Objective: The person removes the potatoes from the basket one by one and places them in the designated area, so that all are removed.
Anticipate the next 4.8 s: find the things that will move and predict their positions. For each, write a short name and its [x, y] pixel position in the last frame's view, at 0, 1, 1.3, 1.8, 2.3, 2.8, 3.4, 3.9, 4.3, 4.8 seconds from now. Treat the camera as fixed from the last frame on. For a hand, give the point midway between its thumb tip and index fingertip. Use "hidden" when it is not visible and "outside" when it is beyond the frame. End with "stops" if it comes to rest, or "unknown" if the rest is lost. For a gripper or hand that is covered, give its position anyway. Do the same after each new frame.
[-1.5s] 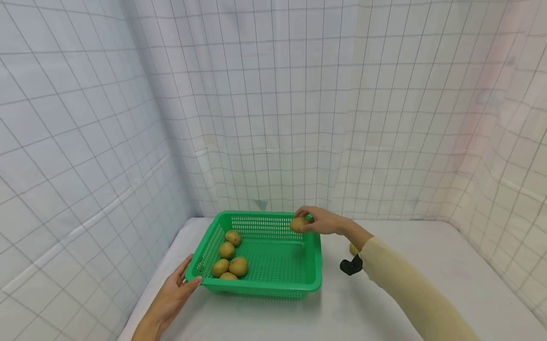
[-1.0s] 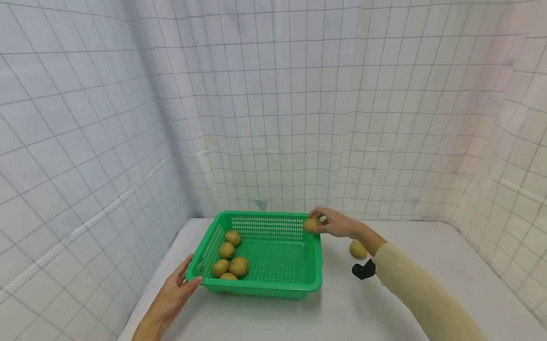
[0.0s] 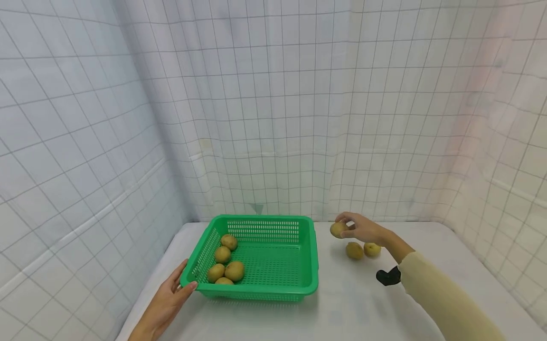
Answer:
brownish oval potato: [338, 229] [370, 232] [380, 233] [390, 241] [390, 249] stops
right hand: [328, 228] [360, 231] [369, 233] [381, 240] [381, 248] [381, 246] [378, 235] [368, 234] [358, 231] [342, 228]

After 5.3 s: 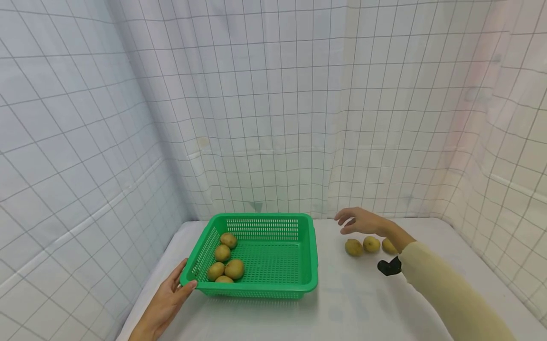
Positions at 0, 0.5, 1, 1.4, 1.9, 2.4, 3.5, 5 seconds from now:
large yellow potato: [234, 269] [234, 269] [234, 269] [234, 269] [234, 269] [234, 269] [234, 269] [243, 256]
right hand: [328, 225] [316, 226] [300, 227] [292, 227] [277, 229] [257, 229] [228, 254] [233, 259]

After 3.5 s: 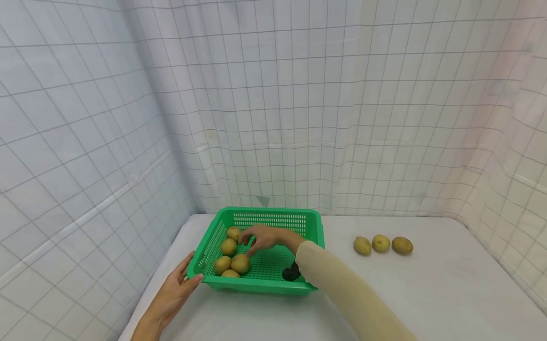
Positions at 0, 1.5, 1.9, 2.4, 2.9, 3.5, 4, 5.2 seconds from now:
large yellow potato: [241, 263] [249, 253] [252, 248] [263, 240] [274, 237] [283, 235] [292, 234] [310, 229]
right hand: [234, 250] [239, 255] [242, 250] [252, 242] [262, 239] [271, 238] [281, 235] [299, 230]

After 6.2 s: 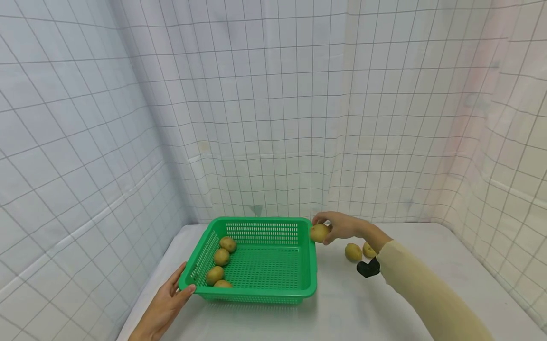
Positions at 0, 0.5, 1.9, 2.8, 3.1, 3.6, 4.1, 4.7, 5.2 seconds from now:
large yellow potato: [320, 233] [335, 235] [398, 235] [415, 252] stops
right hand: [309, 235] [324, 236] [384, 235] [401, 249] [402, 248] [407, 241] [402, 235] [376, 226] [352, 226]

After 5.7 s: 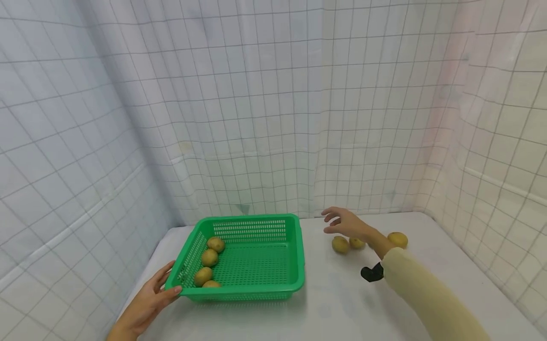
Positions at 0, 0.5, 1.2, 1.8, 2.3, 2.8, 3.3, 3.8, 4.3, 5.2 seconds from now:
right hand: [314, 222] [295, 221] [275, 224] [260, 225] [248, 228] [238, 231] [227, 233] [218, 236] [211, 243] [208, 245]

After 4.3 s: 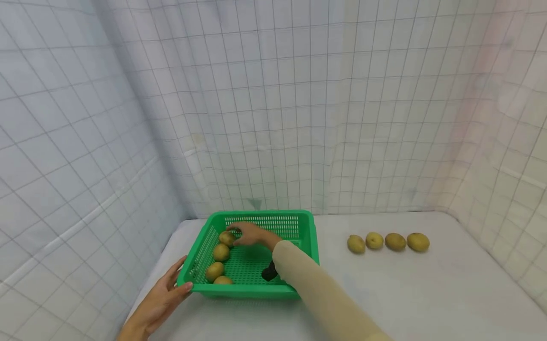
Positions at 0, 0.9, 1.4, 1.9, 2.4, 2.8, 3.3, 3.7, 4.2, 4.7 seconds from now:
round yellow-brown potato: [227, 238] [225, 242] [233, 242] [244, 234] [251, 225] [259, 222] [279, 217] [294, 217] [319, 220] [342, 235]
right hand: [222, 239] [219, 241] [222, 238] [235, 230] [240, 222] [248, 218] [267, 214] [284, 213] [310, 217] [332, 230]

